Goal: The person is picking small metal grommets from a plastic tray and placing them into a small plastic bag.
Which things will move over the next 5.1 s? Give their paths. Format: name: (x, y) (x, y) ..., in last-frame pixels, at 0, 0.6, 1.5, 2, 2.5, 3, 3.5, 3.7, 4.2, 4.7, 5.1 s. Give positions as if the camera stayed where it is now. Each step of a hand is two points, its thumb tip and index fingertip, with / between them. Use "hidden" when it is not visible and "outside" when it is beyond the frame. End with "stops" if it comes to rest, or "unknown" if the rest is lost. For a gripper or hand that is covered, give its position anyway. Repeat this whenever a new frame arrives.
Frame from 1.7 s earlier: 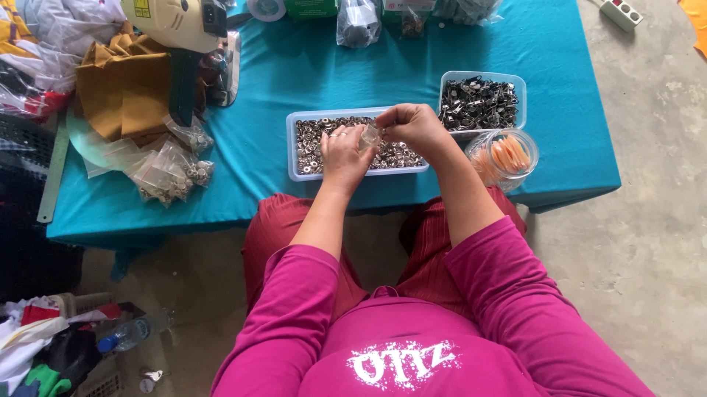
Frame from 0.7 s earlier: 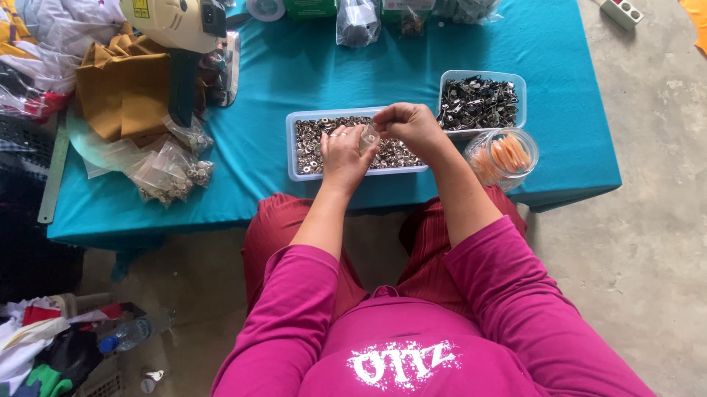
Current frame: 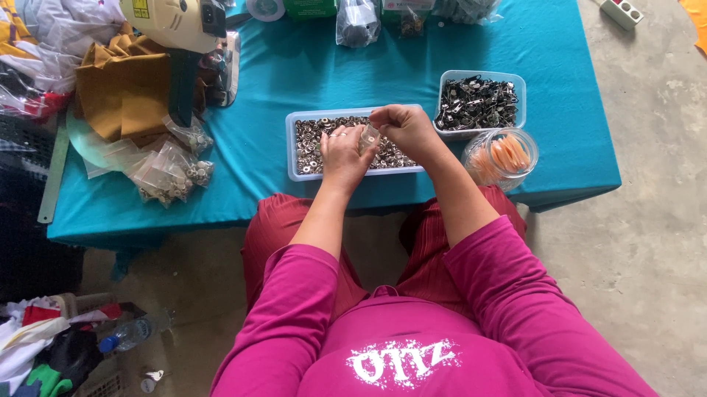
small clear plastic bag: (370, 136) (369, 136) (376, 126) (376, 128) (374, 122) (276, 129) (41, 193) (62, 184) (123, 159) stops
left hand: (378, 145)/(364, 130) (379, 142)/(364, 127) (386, 146)/(387, 125) (393, 159)/(391, 140) (385, 132)/(385, 122) (300, 119)/(301, 114) (78, 189)/(83, 179) (96, 180)/(92, 176) (127, 165)/(100, 158) (301, 103)/(270, 83) (334, 129)/(328, 108)
right hand: (382, 128)/(368, 116) (390, 127)/(362, 117) (384, 110)/(384, 95) (378, 111)/(380, 117) (380, 104)/(375, 112) (393, 127)/(391, 115) (412, 129)/(406, 121) (413, 130)/(408, 123) (503, 114)/(501, 106) (512, 134)/(511, 133) (515, 150)/(514, 149)

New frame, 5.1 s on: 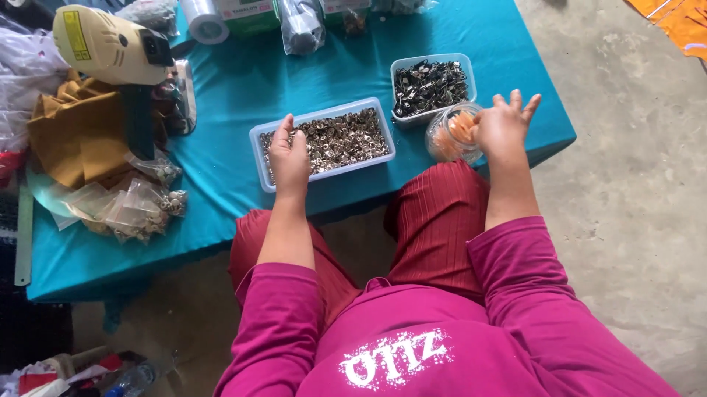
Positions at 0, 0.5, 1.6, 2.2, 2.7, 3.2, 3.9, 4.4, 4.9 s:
small clear plastic bag: (468, 126) (475, 119) (330, 129) (341, 140) (338, 169) (343, 175) (331, 182) (338, 185) (323, 145)
left hand: (299, 134)/(289, 115) (304, 132)/(299, 115) (336, 124)/(339, 134) (344, 142)/(348, 144) (350, 134)/(361, 134) (356, 147)/(365, 136) (358, 168)/(368, 152) (359, 173)/(357, 170) (327, 133)/(322, 113)
right hand: (475, 123)/(474, 122) (485, 112)/(488, 114) (356, 115)/(353, 109) (346, 138)/(343, 134) (353, 143)/(349, 139) (355, 159)/(349, 157) (358, 169)/(358, 177) (357, 169)/(346, 170) (367, 122)/(357, 115)

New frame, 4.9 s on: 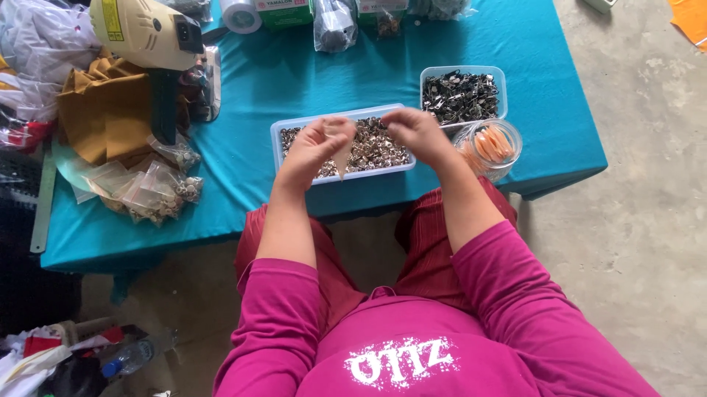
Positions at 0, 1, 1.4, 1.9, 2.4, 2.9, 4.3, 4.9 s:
small clear plastic bag: (342, 150) (332, 131) (333, 129) (341, 131) (342, 133) (344, 135) (354, 137) (354, 137)
left hand: (349, 138)/(346, 117) (347, 142)/(337, 122) (346, 141)/(337, 122) (351, 144)/(344, 124) (350, 145)/(345, 126) (351, 148)/(346, 126) (361, 146)/(358, 128) (362, 148)/(358, 128)
right hand: (390, 130)/(381, 122) (370, 141)/(363, 134) (371, 128)/(369, 120) (371, 123)/(368, 116) (376, 129)/(373, 123) (371, 131)/(369, 119) (370, 131)/(364, 116) (370, 130)/(364, 116)

